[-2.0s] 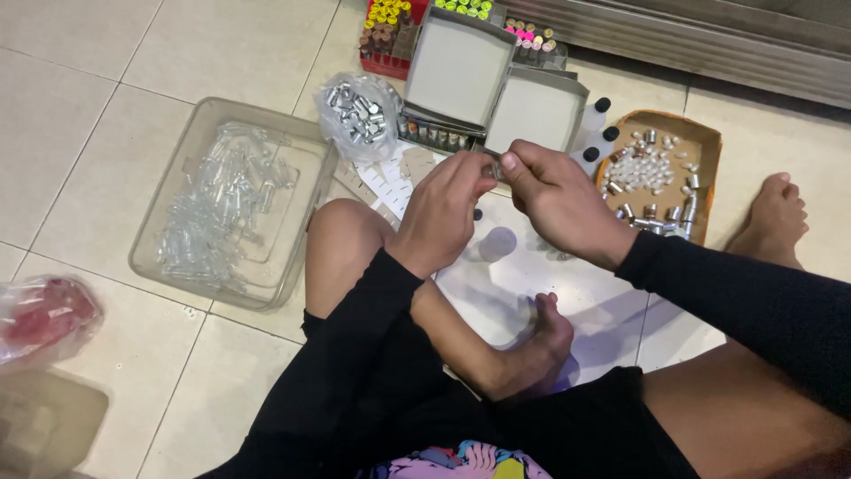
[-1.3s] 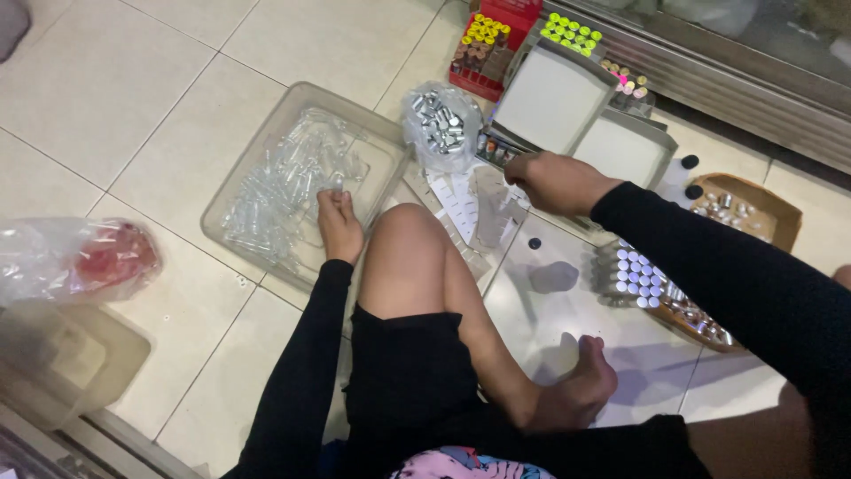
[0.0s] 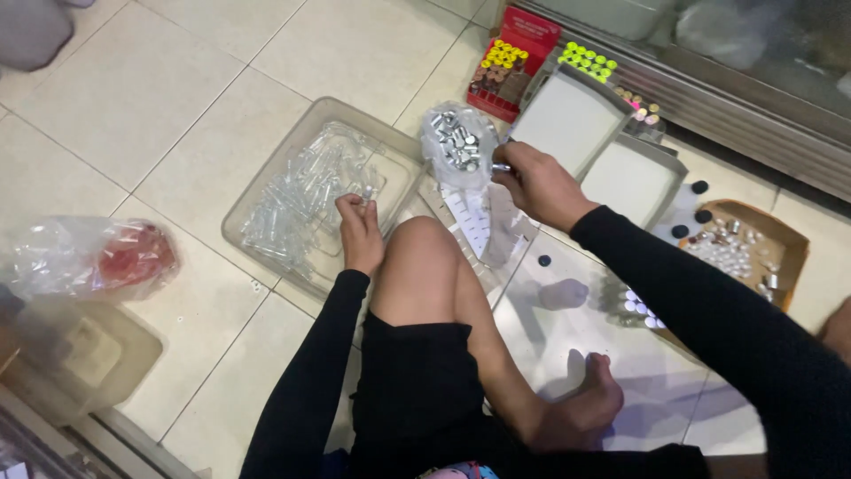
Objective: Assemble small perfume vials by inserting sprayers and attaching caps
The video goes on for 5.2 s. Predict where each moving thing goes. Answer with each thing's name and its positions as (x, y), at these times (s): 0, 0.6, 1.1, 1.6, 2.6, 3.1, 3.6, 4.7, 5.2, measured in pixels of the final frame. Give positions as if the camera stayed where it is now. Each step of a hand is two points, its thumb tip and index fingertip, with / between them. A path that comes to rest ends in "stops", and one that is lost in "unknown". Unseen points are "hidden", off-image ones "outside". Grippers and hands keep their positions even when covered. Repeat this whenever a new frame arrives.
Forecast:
small clear glass perfume vial: (364, 204) (643, 236) (692, 279) (673, 282) (665, 283) (647, 281) (656, 272) (654, 266) (684, 247)
silver metal vial cap: (501, 168) (756, 273) (756, 304) (708, 290) (695, 290) (687, 289) (686, 279) (679, 268) (715, 242)
left hand: (369, 202)/(358, 198) (660, 250)/(658, 228) (696, 287)/(704, 271) (689, 292)/(699, 271) (678, 300)/(682, 280) (666, 298)/(672, 280) (676, 290)/(680, 277) (662, 277)/(673, 259) (689, 264)/(699, 226)
right hand: (498, 173)/(496, 154) (730, 281)/(748, 254) (750, 312)/(773, 290) (713, 292)/(713, 272) (761, 284)/(691, 290) (726, 283)/(690, 324) (719, 274)/(689, 277) (677, 279)/(678, 257) (701, 249)/(714, 210)

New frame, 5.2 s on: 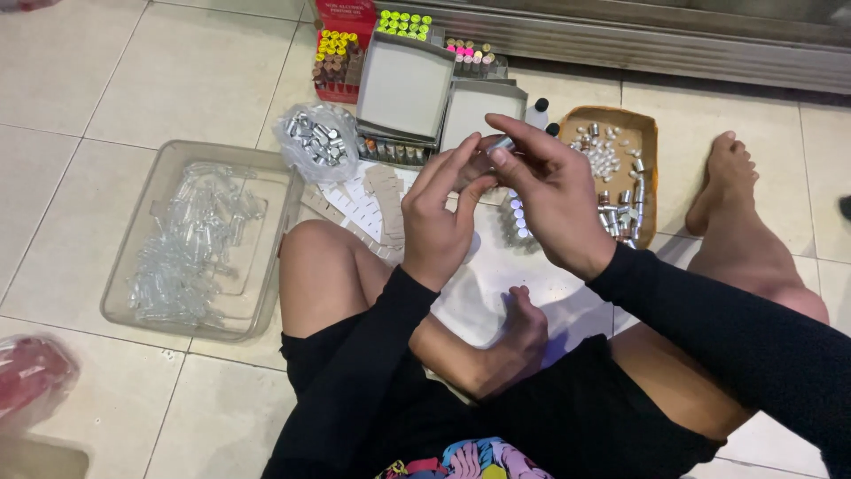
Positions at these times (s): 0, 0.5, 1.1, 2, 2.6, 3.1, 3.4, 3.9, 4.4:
small clear glass perfume vial: (479, 160) (528, 160) (532, 170) (538, 179) (447, 225) (512, 171) (461, 210) (528, 168) (436, 240)
silver metal vial cap: (501, 145) (562, 125) (588, 148) (595, 165) (470, 203) (558, 152) (490, 187) (578, 154) (448, 224)
left hand: (489, 174)/(477, 137) (497, 197)/(482, 158) (355, 192)/(402, 147) (376, 206)/(426, 177) (371, 196)/(435, 160) (360, 205)/(420, 173) (376, 203)/(433, 171) (365, 198)/(413, 168) (364, 200)/(437, 162)
right hand: (494, 156)/(489, 117) (537, 157)/(556, 88) (511, 197)/(559, 118) (525, 187)/(579, 142) (432, 241)/(455, 166) (480, 199)/(522, 130) (449, 226)/(475, 155) (490, 188)/(542, 125) (451, 236)/(481, 185)

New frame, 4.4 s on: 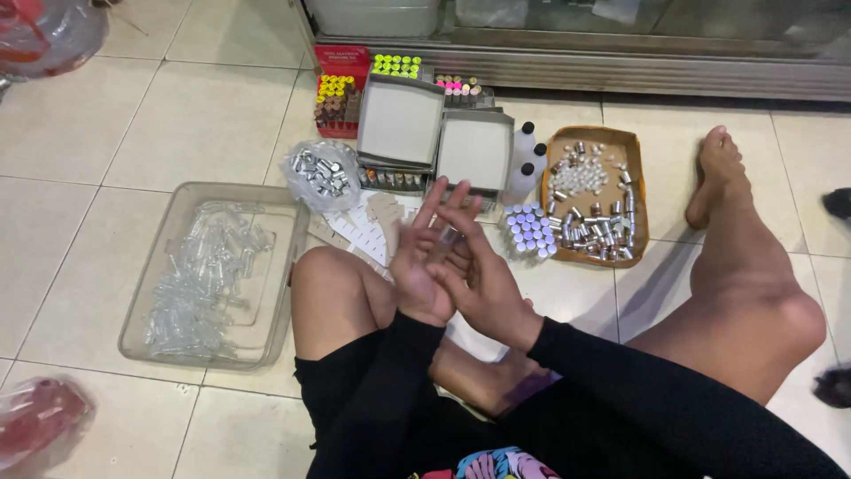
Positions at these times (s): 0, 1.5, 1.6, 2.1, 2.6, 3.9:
small clear glass perfume vial: (437, 254) (432, 254) (440, 243) (467, 223) (445, 261) (485, 210)
silver metal vial cap: (448, 238) (443, 239) (455, 216) (505, 195) (463, 245) (524, 185)
left hand: (370, 221)/(434, 184) (368, 213)/(424, 176) (372, 214)/(434, 178) (384, 223)/(416, 186) (391, 221)/(417, 177) (380, 225)/(391, 186)
right hand: (452, 249)/(475, 200) (427, 250)/(441, 210) (434, 247)/(435, 202) (457, 233)/(466, 203) (430, 253)/(444, 230) (466, 219)/(481, 197)

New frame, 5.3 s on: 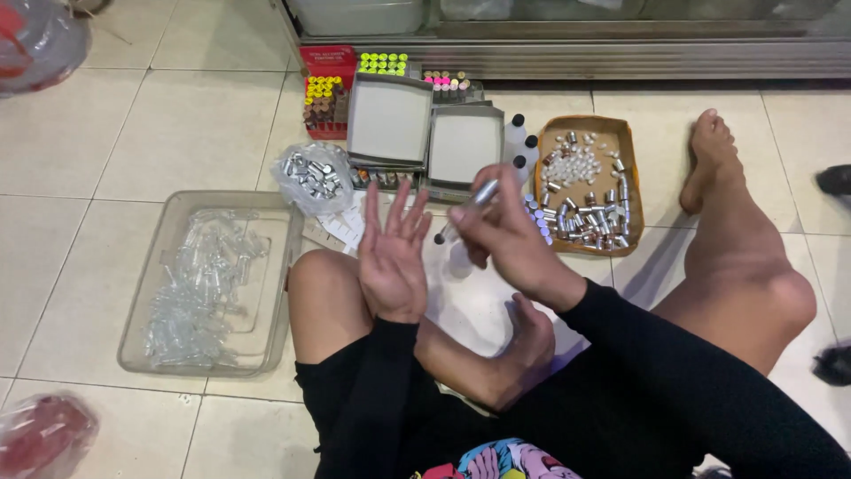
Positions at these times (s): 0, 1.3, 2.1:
small clear glass perfume vial: (453, 225) (424, 268) (421, 273)
silver metal vial cap: (484, 194) (437, 250) (428, 253)
left hand: (367, 228)/(378, 186) (352, 236)/(356, 196) (369, 241)/(377, 196)
right hand: (443, 232)/(457, 204) (425, 262)/(426, 252) (416, 282)/(418, 227)

